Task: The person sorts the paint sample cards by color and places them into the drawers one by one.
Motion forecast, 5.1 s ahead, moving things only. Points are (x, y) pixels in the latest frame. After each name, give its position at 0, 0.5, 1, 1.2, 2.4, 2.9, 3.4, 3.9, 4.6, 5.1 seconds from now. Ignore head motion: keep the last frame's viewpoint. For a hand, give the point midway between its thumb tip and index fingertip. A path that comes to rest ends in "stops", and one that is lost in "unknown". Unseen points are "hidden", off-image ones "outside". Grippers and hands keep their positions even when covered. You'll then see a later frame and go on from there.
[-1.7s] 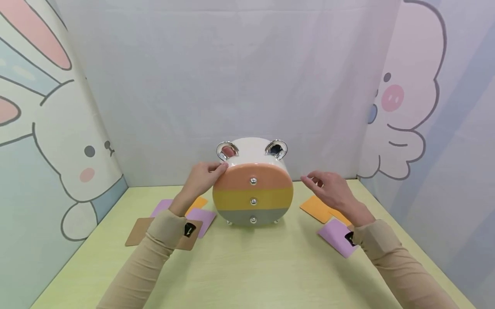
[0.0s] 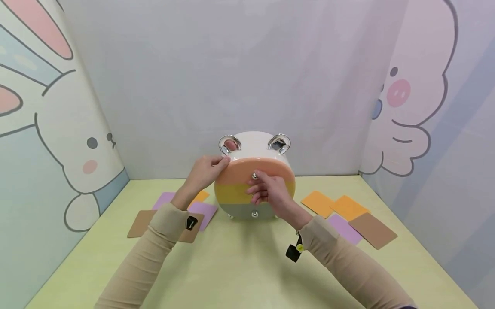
peach drawer with silver knob: (254, 172) (255, 173) (256, 176) (256, 177) (256, 184) (256, 187) (257, 190) stops
right hand: (251, 179) (252, 181) (252, 185) (252, 187) (253, 200) (253, 210) (255, 216) (255, 219) (278, 227) (345, 191)

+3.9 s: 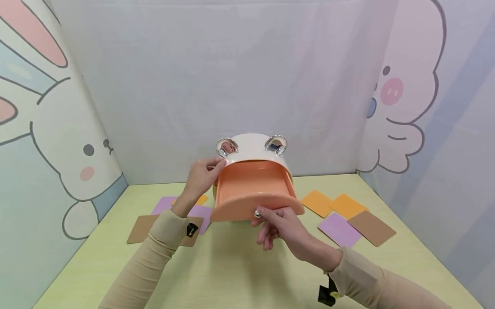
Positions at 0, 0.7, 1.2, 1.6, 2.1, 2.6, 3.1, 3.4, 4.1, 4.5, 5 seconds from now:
brown paint sample card: (372, 227) (372, 227) (372, 227) (372, 227) (370, 227) (369, 227) (352, 215) (339, 205) (311, 188) (303, 181) (285, 175)
right hand: (254, 220) (276, 227) (342, 190) (364, 214) (369, 224) (372, 223) (354, 216) (340, 208) (310, 191) (302, 183) (284, 180)

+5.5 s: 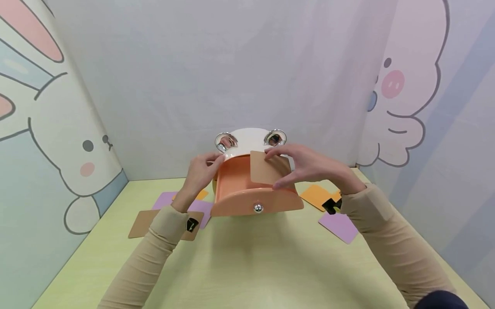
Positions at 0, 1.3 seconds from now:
brown paint sample card: (270, 169) (265, 182)
right hand: (270, 176) (274, 164)

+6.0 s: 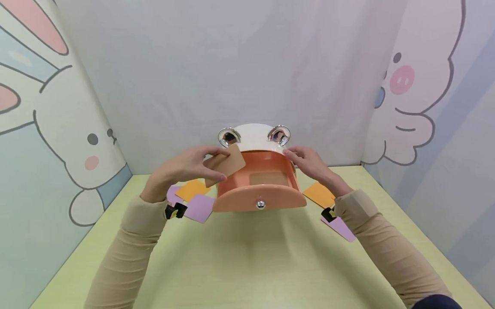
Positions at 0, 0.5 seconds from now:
brown paint sample card: (225, 164) (240, 165)
left hand: (226, 168) (241, 170)

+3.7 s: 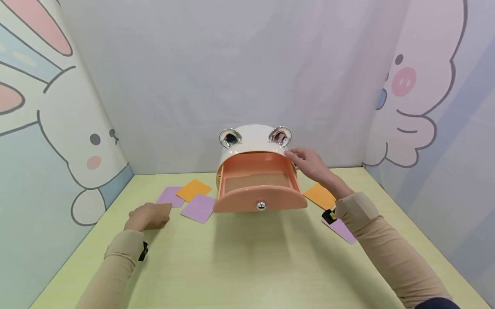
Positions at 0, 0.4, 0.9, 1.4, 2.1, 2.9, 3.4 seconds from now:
brown paint sample card: (159, 214) (166, 203) (177, 188) (192, 177) (222, 168) (242, 168) (247, 181)

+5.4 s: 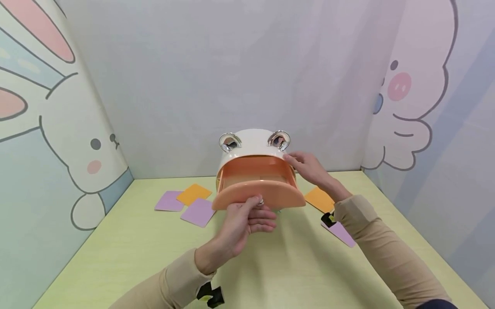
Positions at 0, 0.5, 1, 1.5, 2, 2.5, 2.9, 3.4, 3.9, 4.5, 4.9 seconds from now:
peach drawer with silver knob: (258, 185) (257, 180) (256, 177) (256, 172) (256, 168) stops
yellow drawer with silver knob: hidden hidden (269, 195) (269, 195) (269, 195) (269, 195) (256, 190) (257, 190) (258, 195) (259, 204) (259, 209)
left hand: (266, 204) (264, 195) (262, 187) (262, 180) (262, 175) (262, 174) (258, 201) (262, 194) (264, 204) (267, 219) (267, 226)

